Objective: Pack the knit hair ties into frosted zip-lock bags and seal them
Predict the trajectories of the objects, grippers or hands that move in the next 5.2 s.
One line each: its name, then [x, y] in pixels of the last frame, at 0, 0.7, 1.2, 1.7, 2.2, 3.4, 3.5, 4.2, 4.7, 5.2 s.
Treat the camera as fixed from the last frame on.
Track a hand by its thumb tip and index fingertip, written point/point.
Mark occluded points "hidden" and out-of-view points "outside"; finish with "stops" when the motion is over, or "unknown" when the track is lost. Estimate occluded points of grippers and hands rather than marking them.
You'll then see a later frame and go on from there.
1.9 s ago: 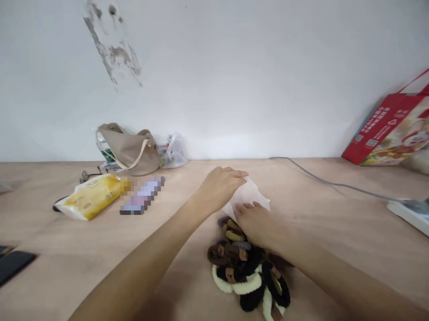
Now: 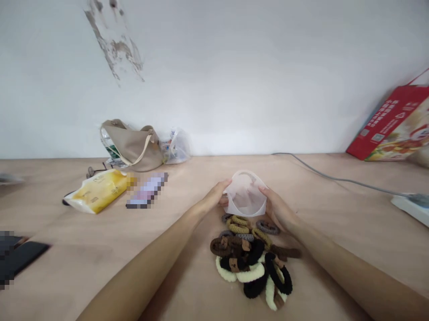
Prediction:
brown knit hair tie: [287, 252] [287, 252] [287, 252] [291, 245] [241, 192] [241, 192] [241, 192] hidden hidden hidden
brown knit hair tie: [223, 246] [223, 246] [223, 246] hidden hidden [220, 206] [232, 184] [250, 194] hidden hidden
left hand: [233, 180]/[239, 186] [223, 187]/[224, 181] [218, 185]/[222, 182] [228, 246]/[242, 247] [233, 244]/[243, 248] [217, 210]/[225, 203] [226, 191]/[233, 184] [244, 262]/[244, 263] [239, 206]/[248, 204] [231, 235]/[237, 236]
right hand: [258, 186]/[246, 183] [284, 191]/[272, 184] [290, 201]/[285, 190] [300, 250]/[291, 250] [275, 218]/[265, 214] [288, 250]/[277, 245] [287, 253]/[276, 249] [269, 272]/[256, 259] [271, 263]/[259, 255] [274, 238]/[263, 239]

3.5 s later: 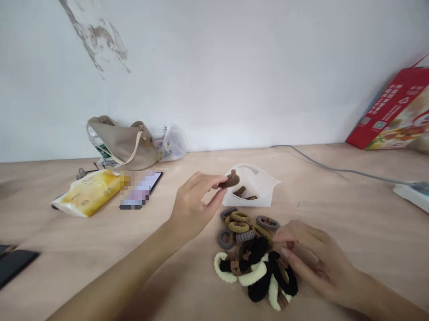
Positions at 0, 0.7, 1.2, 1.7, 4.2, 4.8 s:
brown knit hair tie: [229, 181] [249, 191] hidden hidden hidden hidden
grey knit hair tie: [267, 223] [267, 223] [267, 223] [267, 223] hidden [260, 195]
grey knit hair tie: [245, 236] [245, 236] [245, 236] [245, 236] [245, 236] [242, 251]
left hand: [222, 190]/[230, 182] [244, 263]/[244, 263] [237, 205]/[247, 202] [230, 235]/[236, 235] [230, 191]/[243, 186] [225, 220]/[225, 219]
right hand: [290, 252]/[278, 249] [271, 272]/[257, 260] [273, 263]/[259, 256] [275, 236]/[263, 238] unknown

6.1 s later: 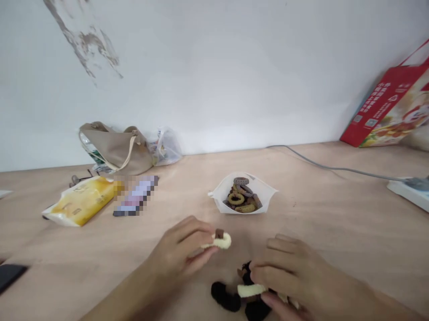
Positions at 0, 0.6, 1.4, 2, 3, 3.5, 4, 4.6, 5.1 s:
frosted zip-lock bag: [243, 193] [243, 193] [243, 193] [243, 193] [243, 193] [243, 193] [243, 193] [240, 204] [235, 209]
cream knit hair tie: [219, 240] [228, 198] [228, 198] [228, 198] hidden hidden hidden hidden hidden
cream knit hair tie: [251, 290] [251, 290] [251, 290] [249, 264] [238, 202] hidden hidden hidden hidden
cream knit hair tie: [275, 267] [275, 267] [275, 267] [275, 267] [267, 257] [245, 208] [245, 208] [245, 208] hidden
cream knit hair tie: [290, 299] [290, 299] [290, 299] [290, 299] [290, 299] [290, 299] [273, 246] [260, 201] hidden
black knit hair tie: [226, 297] [230, 301] [227, 284] [242, 196] hidden hidden hidden hidden hidden
black knit hair tie: [247, 272] [246, 269] [239, 189] hidden hidden hidden hidden hidden hidden
black knit hair tie: [297, 246] [297, 246] [297, 246] [280, 235] [253, 206] hidden hidden hidden hidden
black knit hair tie: [257, 309] [257, 309] [257, 309] [257, 309] [266, 310] [258, 292] [234, 214] hidden hidden
left hand: [214, 244]/[219, 246] [225, 305]/[224, 311] [214, 285]/[222, 291] [245, 277]/[248, 273] [256, 307]/[253, 317] [263, 301]/[268, 300] [212, 213]/[224, 207] [210, 208]/[217, 210] [207, 202]/[211, 206]
right hand: [269, 283]/[258, 291] [259, 290]/[259, 287] [276, 225]/[258, 222] [294, 243]/[289, 249] [278, 261]/[265, 263] [278, 211]/[263, 207] unknown

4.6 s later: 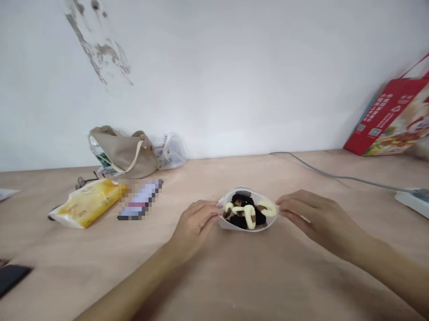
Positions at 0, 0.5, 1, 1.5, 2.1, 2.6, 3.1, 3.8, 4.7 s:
frosted zip-lock bag: [247, 210] [243, 215] [235, 226] [246, 224] [260, 255] [258, 261] [256, 233] [217, 228] [256, 224]
left hand: [216, 213]/[223, 215] [214, 207]/[217, 211] [218, 210]/[204, 201] [215, 214]/[206, 201] [227, 272]/[226, 232] [261, 302]/[262, 239] [230, 233]/[238, 235] [274, 243]/[273, 248] [225, 225]/[225, 230]
right hand: [286, 213]/[277, 214] [275, 202]/[273, 204] [241, 207]/[235, 204] [279, 203]/[272, 209] [322, 256]/[306, 225] [284, 272]/[268, 230] [292, 236]/[285, 231] [293, 246]/[286, 250] [308, 225]/[320, 235]

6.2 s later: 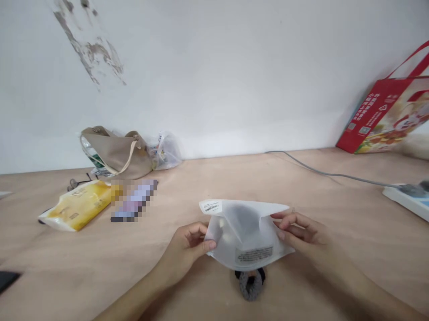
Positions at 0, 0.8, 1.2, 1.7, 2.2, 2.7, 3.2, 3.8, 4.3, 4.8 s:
frosted zip-lock bag: [245, 234] [242, 215] [242, 192] [239, 181] [235, 179] [242, 207] [235, 207] [235, 205] [241, 206] [241, 205]
left hand: [220, 243]/[215, 246] [216, 220]/[213, 225] [214, 197]/[211, 201] [211, 181]/[210, 192] [214, 188]/[218, 190] [216, 216]/[224, 216] [208, 210]/[213, 220] [192, 189]/[196, 220] [201, 203]/[195, 230] [221, 300]/[231, 288]
right hand: [279, 232]/[283, 235] [277, 216]/[275, 222] [276, 196]/[276, 202] [275, 186]/[269, 190] [243, 204]/[231, 203] [243, 253]/[228, 238] [279, 224]/[274, 218] [282, 211]/[276, 203] [282, 210]/[276, 203] [269, 268]/[255, 260]

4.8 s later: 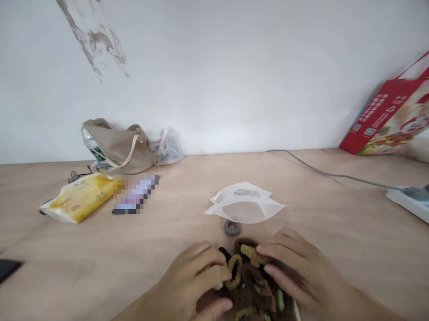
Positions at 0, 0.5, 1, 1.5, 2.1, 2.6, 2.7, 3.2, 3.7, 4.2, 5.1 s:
mustard knit hair tie: [252, 253] [250, 215] [250, 204] [250, 204] [250, 204] hidden hidden hidden hidden hidden hidden
mustard knit hair tie: [233, 271] [237, 272] [230, 209] [230, 209] [230, 209] [230, 209] [230, 209] [230, 209] [230, 209] [230, 209] hidden
mustard knit hair tie: hidden [247, 248] [247, 248] [247, 248] [243, 245] [244, 224] [245, 215] [250, 211] hidden hidden hidden
brown knit hair tie: hidden hidden hidden hidden [269, 248] [268, 247] [268, 247] [268, 247] [258, 249] [251, 251] hidden
left hand: [223, 295]/[233, 284] [226, 278]/[235, 286] [237, 235]/[249, 231] [236, 293]/[247, 294] [238, 263]/[245, 259] [236, 237]/[244, 240] [237, 228]/[246, 230] [230, 236]/[239, 244] [205, 259]/[224, 271] [207, 263]/[216, 270] [227, 239]/[230, 241]
right hand: [271, 266]/[257, 258] [279, 238]/[262, 238] [282, 257]/[263, 255] [267, 258]/[247, 257] [273, 250]/[265, 248] outside outside [277, 235]/[267, 237] [269, 262]/[245, 260] [266, 268]/[257, 274] [273, 243]/[271, 251]

